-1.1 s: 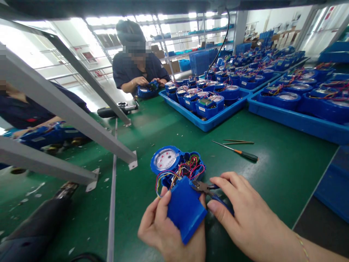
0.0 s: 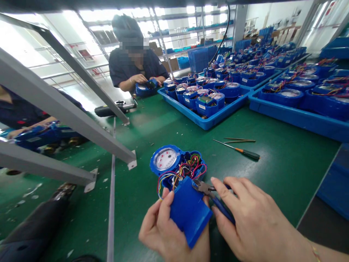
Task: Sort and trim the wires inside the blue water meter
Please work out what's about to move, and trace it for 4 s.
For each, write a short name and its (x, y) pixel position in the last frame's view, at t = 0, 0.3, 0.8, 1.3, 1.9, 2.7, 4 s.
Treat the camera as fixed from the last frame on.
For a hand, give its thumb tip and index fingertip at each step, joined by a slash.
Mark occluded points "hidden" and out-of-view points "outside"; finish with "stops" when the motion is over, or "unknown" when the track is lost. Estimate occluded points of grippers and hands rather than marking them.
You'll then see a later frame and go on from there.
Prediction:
blue L-shaped plastic module: (190, 212) (190, 212) (189, 213) (187, 212) (185, 212) (173, 204) (164, 202)
blue-handled cutting pliers: (213, 193) (213, 194) (215, 192) (212, 192) (212, 192) (211, 195) (218, 208)
left hand: (198, 201)/(168, 193) (200, 200)/(169, 192) (200, 198)/(166, 192) (198, 198)/(166, 191) (200, 198)/(166, 188) (187, 204)/(167, 194) (168, 206)/(159, 191)
right hand: (219, 210)/(211, 182) (220, 208)/(211, 184) (225, 208)/(214, 184) (219, 207)/(213, 179) (221, 205)/(214, 182) (216, 210)/(206, 208) (230, 220)/(212, 193)

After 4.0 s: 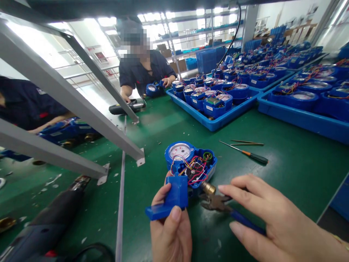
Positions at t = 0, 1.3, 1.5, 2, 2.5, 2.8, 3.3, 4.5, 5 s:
blue L-shaped plastic module: (172, 198) (173, 199) (172, 201) (172, 204) (167, 202) (167, 203) (168, 207) (170, 211) (167, 214)
blue-handled cutting pliers: (225, 207) (207, 194) (207, 195) (197, 201) (207, 196) (202, 205) (204, 196) (206, 198) (209, 183)
left hand: (176, 202)/(167, 188) (179, 204)/(168, 190) (178, 209)/(167, 195) (184, 212)/(172, 196) (166, 210)/(163, 195) (164, 213)/(162, 208) (184, 209)/(163, 215) (188, 207)/(166, 218) (190, 204)/(165, 221)
right hand: (236, 220)/(219, 193) (215, 206)/(205, 183) (216, 206)/(205, 180) (208, 208)/(195, 182) (216, 206)/(201, 181) (212, 215)/(199, 196) (212, 205)/(199, 181) (214, 209)/(202, 187) (214, 198)/(201, 183)

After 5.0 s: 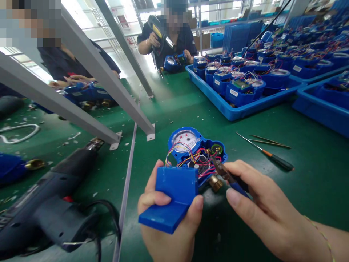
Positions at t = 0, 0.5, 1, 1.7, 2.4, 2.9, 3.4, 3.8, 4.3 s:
blue L-shaped plastic module: (172, 198) (196, 203) (183, 196) (208, 210) (198, 218) (195, 219) (192, 219) (192, 218) (190, 214)
blue-handled cutting pliers: (228, 178) (229, 176) (242, 181) (236, 172) (229, 191) (225, 192) (222, 196) stops
left hand: (200, 194)/(169, 204) (217, 206)/(197, 209) (203, 202)/(176, 200) (213, 202)/(186, 185) (205, 201)/(182, 188) unknown
right hand: (231, 196)/(218, 176) (218, 191)/(215, 176) (225, 196)/(220, 179) (218, 193)/(220, 177) (234, 199)/(220, 187) (233, 195)/(215, 180) (233, 196)/(214, 184) (233, 196)/(218, 190) (231, 197)/(216, 191)

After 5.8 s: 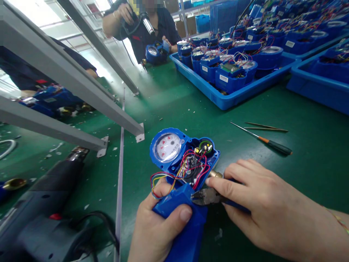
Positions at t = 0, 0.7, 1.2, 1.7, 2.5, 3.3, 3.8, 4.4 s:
left hand: (188, 209)/(177, 203) (182, 207)/(171, 197) (195, 208)/(175, 199) (196, 203)/(176, 199) (197, 205)/(176, 203) (185, 212)/(170, 202) (187, 214)/(172, 208) (186, 211)/(173, 203)
right hand: (228, 198)/(213, 195) (225, 215)/(214, 213) (229, 210)/(215, 198) (232, 214)/(220, 203) (224, 217)/(215, 212) (228, 201)/(204, 183) (228, 202)/(211, 192) (222, 205)/(209, 207)

